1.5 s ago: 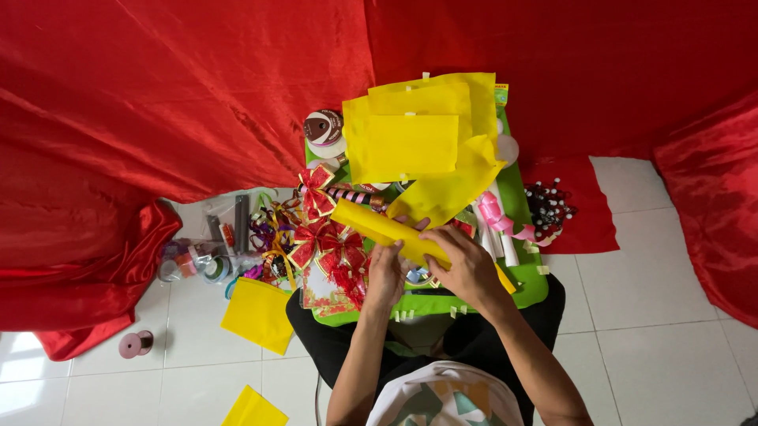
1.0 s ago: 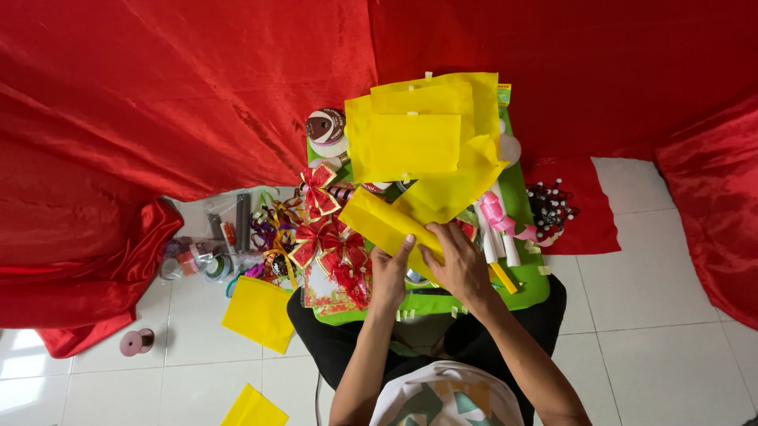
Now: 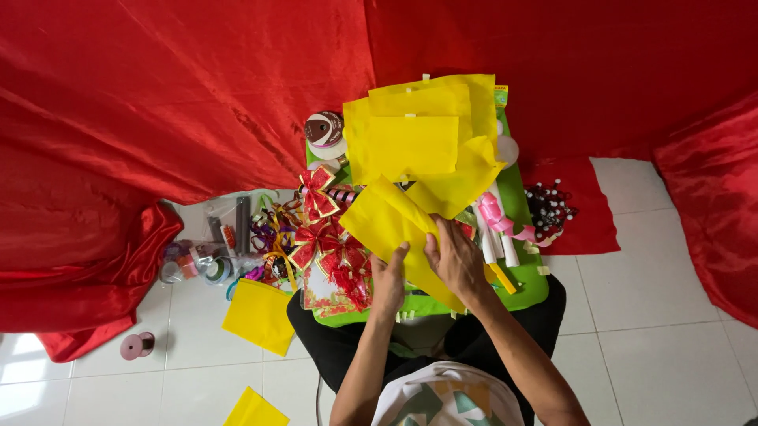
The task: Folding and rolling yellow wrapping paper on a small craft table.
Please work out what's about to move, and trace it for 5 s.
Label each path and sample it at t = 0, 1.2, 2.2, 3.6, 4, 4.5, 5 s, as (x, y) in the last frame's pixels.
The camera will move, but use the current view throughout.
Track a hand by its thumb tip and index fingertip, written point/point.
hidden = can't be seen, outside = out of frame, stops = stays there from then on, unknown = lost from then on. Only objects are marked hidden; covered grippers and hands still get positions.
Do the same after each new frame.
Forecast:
yellow wrapping sheet: (400, 237) (403, 235) (411, 237) (429, 257) (435, 262) (432, 261) (444, 190)
white tube: hidden hidden hidden (423, 252) (433, 255) (436, 242) (436, 199)
left hand: (408, 229)/(409, 231) (409, 229)/(400, 218) (410, 237)/(404, 227) (408, 261)/(415, 238) (423, 262)/(424, 243) (425, 255)/(421, 239) (428, 236)/(423, 208)
right hand: (427, 233)/(430, 215) (421, 237)/(423, 217) (431, 228)/(432, 209) (446, 258)/(440, 240) (444, 263)/(437, 246) (445, 247)/(441, 217) (428, 225)/(432, 211)

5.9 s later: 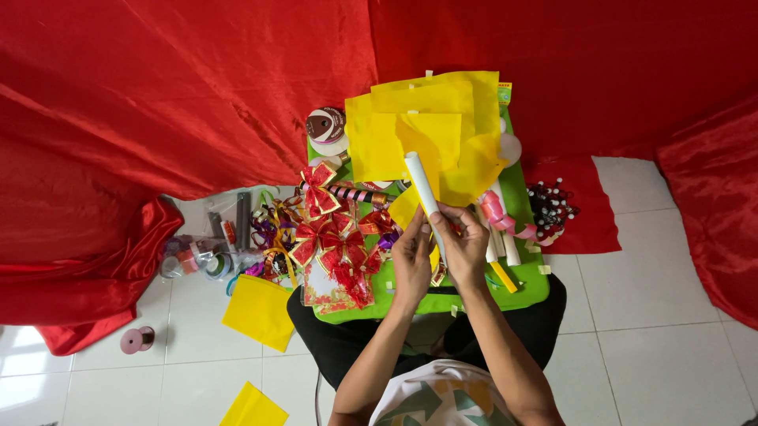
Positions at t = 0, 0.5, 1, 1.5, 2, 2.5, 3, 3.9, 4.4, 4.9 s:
yellow wrapping sheet: (426, 178) (428, 180) (428, 183) (423, 195) (426, 196) (403, 266) (420, 247) (406, 248) (393, 252) (389, 250)
white tube: (428, 205) (429, 208) (427, 209) (422, 216) (421, 221) (408, 255) (425, 254) (424, 256) (428, 255) (436, 254)
left hand: (428, 230)/(423, 201) (428, 231)/(420, 202) (424, 234)/(418, 205) (425, 235)/(411, 204) (442, 251)/(409, 205) (392, 277)/(417, 238) (414, 269)/(409, 247) (408, 264)/(403, 249) (430, 264)/(426, 242) (414, 255)/(430, 244)
right hand: (429, 214)/(435, 206) (430, 210)/(432, 203) (426, 214)/(431, 204) (421, 219)/(429, 210) (419, 223)/(430, 215) (437, 239)/(422, 221) (439, 257)/(444, 243) (447, 266)/(442, 247) (450, 253)/(442, 242) (454, 267)/(457, 245)

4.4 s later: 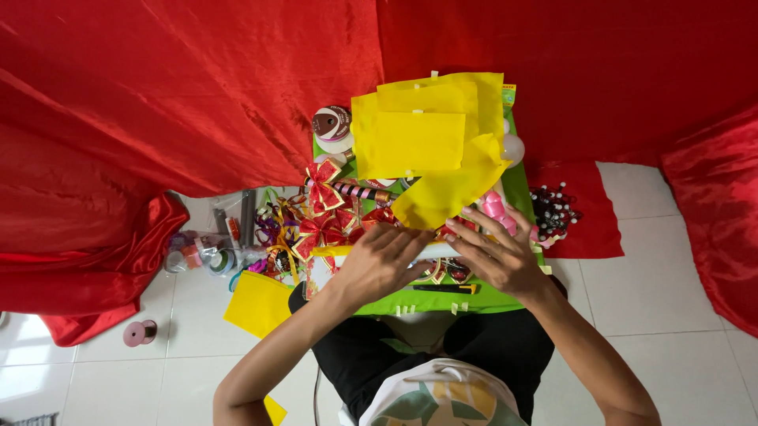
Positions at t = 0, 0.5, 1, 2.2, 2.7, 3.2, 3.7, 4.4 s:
yellow wrapping sheet: (397, 247) (393, 246) (392, 247) (414, 278) (408, 267) (398, 256) (403, 258) (404, 267)
white tube: (431, 251) (439, 251) (438, 249) (420, 269) (437, 244) (428, 232) (433, 233) hidden
small piece of tape: (464, 305) (464, 305) (464, 305) (464, 305) (464, 305) (465, 310) (467, 315) (460, 242)
left hand: (433, 259)/(430, 238) (417, 251)/(433, 240) (418, 250)/(434, 240) (445, 268)/(453, 256) (432, 256)/(436, 242) (425, 241)/(423, 238) (432, 242)/(427, 239) (443, 256)/(439, 242)
right hand: (452, 251)/(445, 239) (456, 264)/(459, 242) (457, 262)/(463, 241) (453, 266)/(453, 260) (473, 265)/(480, 244) (471, 313)/(461, 316) (469, 317)/(465, 320) (455, 242)/(454, 249)

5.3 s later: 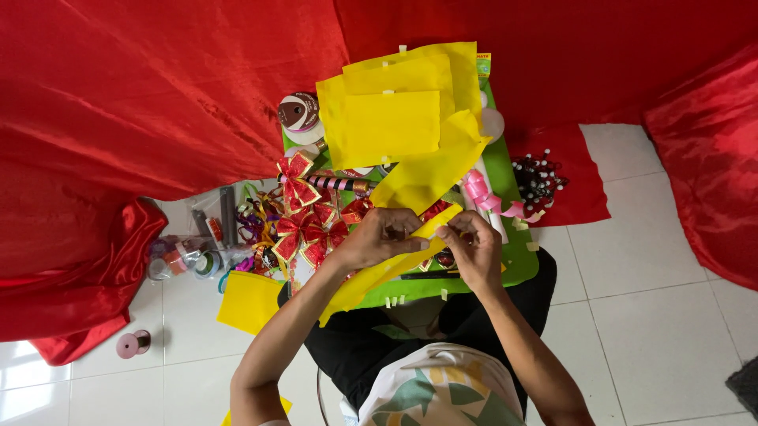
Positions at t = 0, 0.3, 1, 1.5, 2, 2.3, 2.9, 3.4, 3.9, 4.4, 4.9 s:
yellow wrapping sheet: (388, 265) (393, 271) (395, 268) (395, 270) (395, 269) (396, 271) (397, 270) (398, 270) (431, 239) (422, 244) (424, 243)
white tube: hidden (408, 262) hidden hidden hidden hidden hidden (415, 255) (462, 225) stops
small piece of tape: (442, 232) (444, 234) (449, 238) (453, 237) (448, 234) (449, 238) (448, 238) (450, 233) (503, 200) stops
left hand: (424, 246)/(424, 238) (429, 249)/(429, 243) (434, 255)/(432, 246) (434, 256)/(432, 245) (435, 255)/(433, 245) (435, 254)/(433, 245) (435, 255)/(436, 246) (434, 252)/(435, 242) (401, 263)/(404, 237) (386, 269)/(401, 233) (379, 266)/(394, 238)
right hand: (437, 227)/(447, 230) (442, 232)/(452, 230) (447, 236)/(450, 246) (451, 236)/(452, 246) (447, 235)/(450, 247) (445, 237)/(449, 245) (450, 243)/(456, 251) (450, 239)/(453, 247) (494, 212)/(495, 218) (494, 203)/(493, 208) (494, 202)/(499, 203)

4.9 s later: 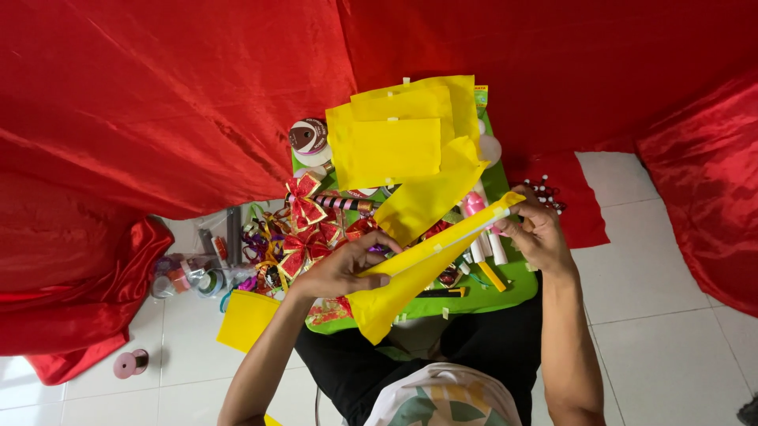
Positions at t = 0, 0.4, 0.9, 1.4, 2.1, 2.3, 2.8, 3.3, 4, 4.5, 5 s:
yellow wrapping sheet: (426, 258) (444, 228) (440, 221) (440, 224) (441, 225) (441, 225) (441, 225) (439, 219) (441, 229) (445, 223) (440, 211)
white tube: (459, 238) (470, 225) (466, 220) (463, 224) (464, 223) (464, 223) (465, 225) (447, 225) (438, 239) (442, 233) (450, 214)
small piece of tape: (500, 213) (515, 204) (509, 205) (506, 208) (509, 203) (508, 203) (511, 203) (504, 197) hidden hidden (495, 181)
left hand: (383, 280)/(397, 253) (353, 252)/(345, 246) (376, 249)/(376, 252) (375, 247)/(376, 242) (384, 251)/(386, 247) (384, 253)/(385, 247) (384, 253)/(384, 245) (381, 248)/(387, 250) (384, 249)/(394, 252) stops
right hand: (492, 220)/(497, 221) (503, 210)/(506, 216) (499, 210)/(501, 217) (499, 211)/(500, 214) (499, 207)/(502, 216) (499, 207)/(500, 216) (499, 196)/(505, 223) (501, 197)/(511, 205) (453, 225)/(443, 221) (462, 228)/(457, 215) (454, 321)/(445, 325)

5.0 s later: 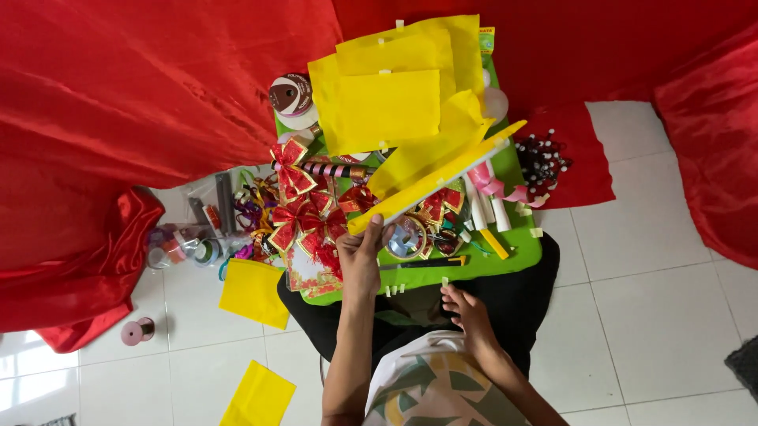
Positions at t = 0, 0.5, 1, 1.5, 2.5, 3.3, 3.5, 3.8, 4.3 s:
yellow wrapping sheet: (436, 178) (437, 177) (447, 185) (448, 183) (449, 187) (455, 199) (456, 200) (457, 202) (462, 220)
white tube: (448, 181) (449, 180) (464, 186) (465, 185) (468, 184) (474, 199) (475, 201) (474, 206) (484, 224)
small piece of tape: (499, 142) (499, 142) hidden hidden (514, 151) (526, 176) (529, 177) hidden hidden
small piece of tape: (445, 282) (445, 289) (407, 225) (409, 224) (399, 227) (397, 228) (398, 228) (397, 229) hidden
left hand: (378, 220)/(387, 219) (384, 217)/(390, 213) (397, 225)/(405, 226) (402, 227)/(410, 236) (393, 222)/(404, 238) (394, 226)/(396, 265) (394, 226)/(396, 265) (393, 227)/(393, 266) (396, 232)/(391, 270)
right hand: (451, 289)/(442, 291) (444, 289)/(441, 293) (405, 225)/(404, 235) (401, 217)/(403, 226) (400, 224)/(408, 237) (406, 236)/(402, 230) (408, 236)/(407, 230) (409, 238)/(400, 232) (413, 242)/(402, 233)

